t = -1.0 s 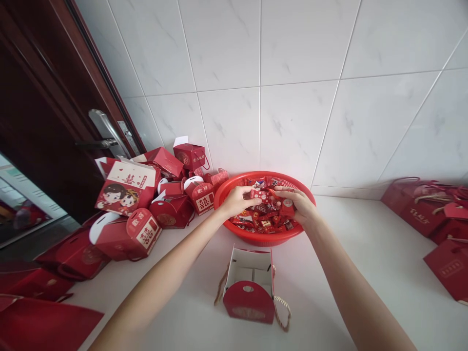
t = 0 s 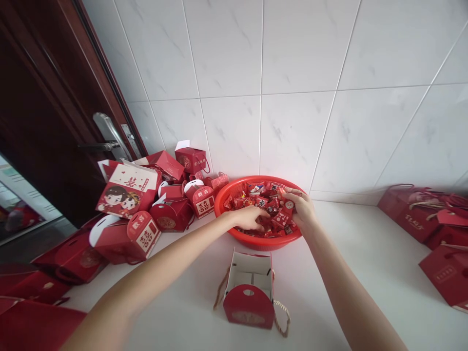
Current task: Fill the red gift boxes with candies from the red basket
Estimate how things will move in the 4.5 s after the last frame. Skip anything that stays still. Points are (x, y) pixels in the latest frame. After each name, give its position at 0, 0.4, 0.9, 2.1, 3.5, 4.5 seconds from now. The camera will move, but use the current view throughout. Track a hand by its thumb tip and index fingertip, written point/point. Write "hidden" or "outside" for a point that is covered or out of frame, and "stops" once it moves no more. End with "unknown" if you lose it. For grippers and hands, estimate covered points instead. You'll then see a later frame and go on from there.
red candy packet with round emblem: (287, 210) (288, 213) (283, 227) (273, 243) (255, 220) (256, 246)
dark red candy with white label: hidden hidden hidden hidden (291, 217) (289, 228)
red candy packet with gold cartoon print: hidden (256, 206) (248, 224) (250, 262) (234, 244) (221, 235)
left hand: (263, 231)/(271, 222) (264, 212)/(264, 212) (251, 215)/(246, 219) (257, 248)/(264, 245) (247, 220)/(252, 210) (231, 210)/(235, 196)
right hand: (280, 193)/(287, 191) (276, 193)/(282, 190) (266, 205)/(271, 199) (275, 190)/(273, 212) (260, 221)/(264, 216) (259, 236)/(263, 237)

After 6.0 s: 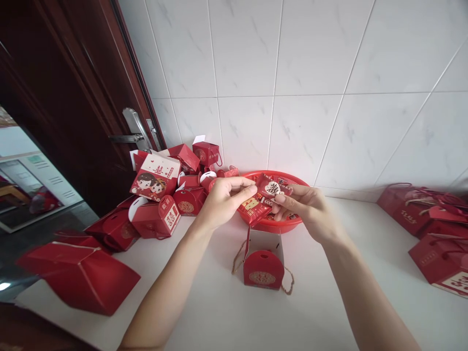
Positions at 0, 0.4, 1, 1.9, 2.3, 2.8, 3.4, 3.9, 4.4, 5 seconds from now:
dark red candy with white label: (272, 189) (274, 191) (275, 194) (273, 200) (273, 202) (270, 198) (274, 197) (274, 197) (273, 199) (274, 195)
red candy packet with gold cartoon print: (253, 209) (253, 210) (251, 218) (253, 227) (246, 229) (249, 223) (257, 225) (260, 226) (259, 226) (254, 226)
left hand: (264, 188)/(259, 195) (263, 189)/(260, 197) (267, 198)/(264, 201) (273, 208)/(255, 219) (269, 209)/(243, 220) (271, 204)/(246, 215) (273, 204)/(268, 212) (277, 205)/(272, 211) (277, 205)/(276, 189) (275, 206)/(266, 208)
right hand: (275, 195)/(273, 205) (276, 196)/(276, 204) (279, 190)/(279, 202) (277, 201)/(279, 215) (279, 204)/(282, 221) (274, 198)/(274, 209) (279, 193)/(277, 202) (278, 193)/(283, 206) (277, 194)/(283, 210) (280, 187)/(284, 203)

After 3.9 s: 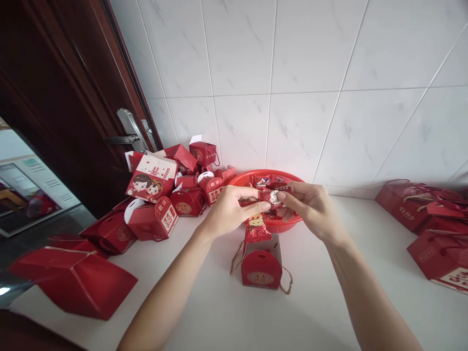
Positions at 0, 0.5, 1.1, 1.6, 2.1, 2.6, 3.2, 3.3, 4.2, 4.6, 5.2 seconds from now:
dark red candy with white label: (271, 197) (269, 199) (270, 194) (279, 187) (275, 195) (277, 193) (276, 189) (275, 190) (282, 202) stops
red candy packet with gold cartoon print: (257, 226) (256, 226) (250, 226) (248, 223) (248, 228) (252, 220) (241, 228) (243, 229) (241, 235) (247, 236) (247, 234)
left hand: (273, 205)/(269, 211) (273, 205)/(272, 189) (271, 206)/(263, 208) (271, 200)/(267, 204) (272, 204)/(255, 219) (266, 197)/(264, 207) (268, 201)/(254, 215) (270, 202)/(245, 216) (274, 210)/(253, 224) (273, 210)/(264, 221) (273, 207)/(262, 220)
right hand: (273, 193)/(279, 205) (272, 193)/(279, 210) (276, 186)/(281, 203) (283, 181)/(292, 199) (280, 190)/(291, 207) (285, 187)/(273, 186) (283, 199)/(280, 180) (282, 200)/(278, 182) (288, 214)/(276, 194) (283, 207)/(275, 192) (283, 211)/(275, 195)

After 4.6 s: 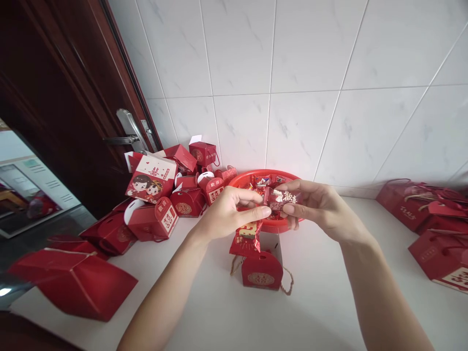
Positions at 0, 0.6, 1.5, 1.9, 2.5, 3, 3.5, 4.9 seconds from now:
dark red candy with white label: (281, 201) (281, 202) (279, 194) (278, 195) (266, 234) hidden hidden hidden
red candy packet with gold cartoon print: (247, 237) (247, 235) (246, 225) (243, 223) (232, 214) (254, 211) (268, 195) (266, 202)
left hand: (273, 210)/(264, 221) (273, 208)/(263, 221) (268, 198)/(257, 211) (268, 195)/(259, 209) (247, 181)/(233, 202) (259, 183)/(240, 202) (268, 198)/(265, 203) (261, 195)/(255, 208)
right hand: (283, 208)/(276, 192) (284, 211)/(275, 195) (286, 207)/(274, 184) (284, 206)/(275, 183) (262, 221)/(277, 237) (257, 217)/(260, 217) (270, 202)/(273, 199) (273, 200)/(271, 205)

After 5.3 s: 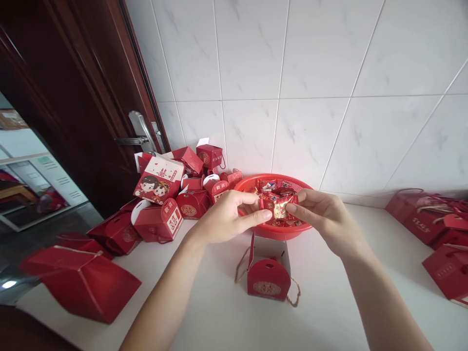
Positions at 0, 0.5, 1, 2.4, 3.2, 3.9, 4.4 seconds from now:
red candy packet with gold cartoon print: (277, 208) (277, 207) (279, 207) (284, 199) (284, 200) (281, 199) (279, 202)
left hand: (274, 214)/(266, 224) (272, 212)/(255, 223) (271, 207)/(254, 221) (278, 203)/(273, 199) (275, 197)/(272, 213) (271, 188)/(266, 215) (270, 189)/(259, 220)
right hand: (286, 205)/(291, 215) (286, 204)/(290, 213) (286, 204)/(292, 214) (290, 193)/(294, 211) (290, 192)/(298, 214) (292, 186)/(297, 218) (292, 188)/(297, 211)

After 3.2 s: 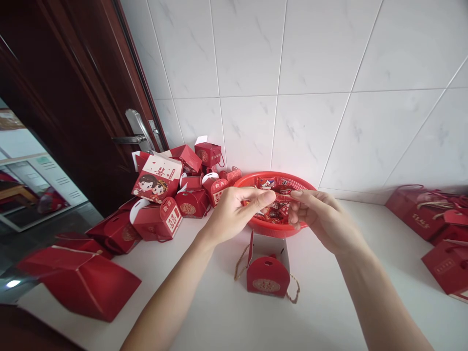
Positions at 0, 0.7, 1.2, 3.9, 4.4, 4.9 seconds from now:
left hand: (274, 195)/(271, 211) (270, 185)/(264, 213) (269, 187)/(258, 218) (267, 272)/(276, 250) (269, 257)/(255, 261) (262, 262)/(247, 269)
right hand: (289, 189)/(296, 211) (291, 184)/(296, 215) (290, 185)/(296, 208) (276, 264)/(268, 253) (285, 262)/(280, 258) (284, 245)/(282, 241)

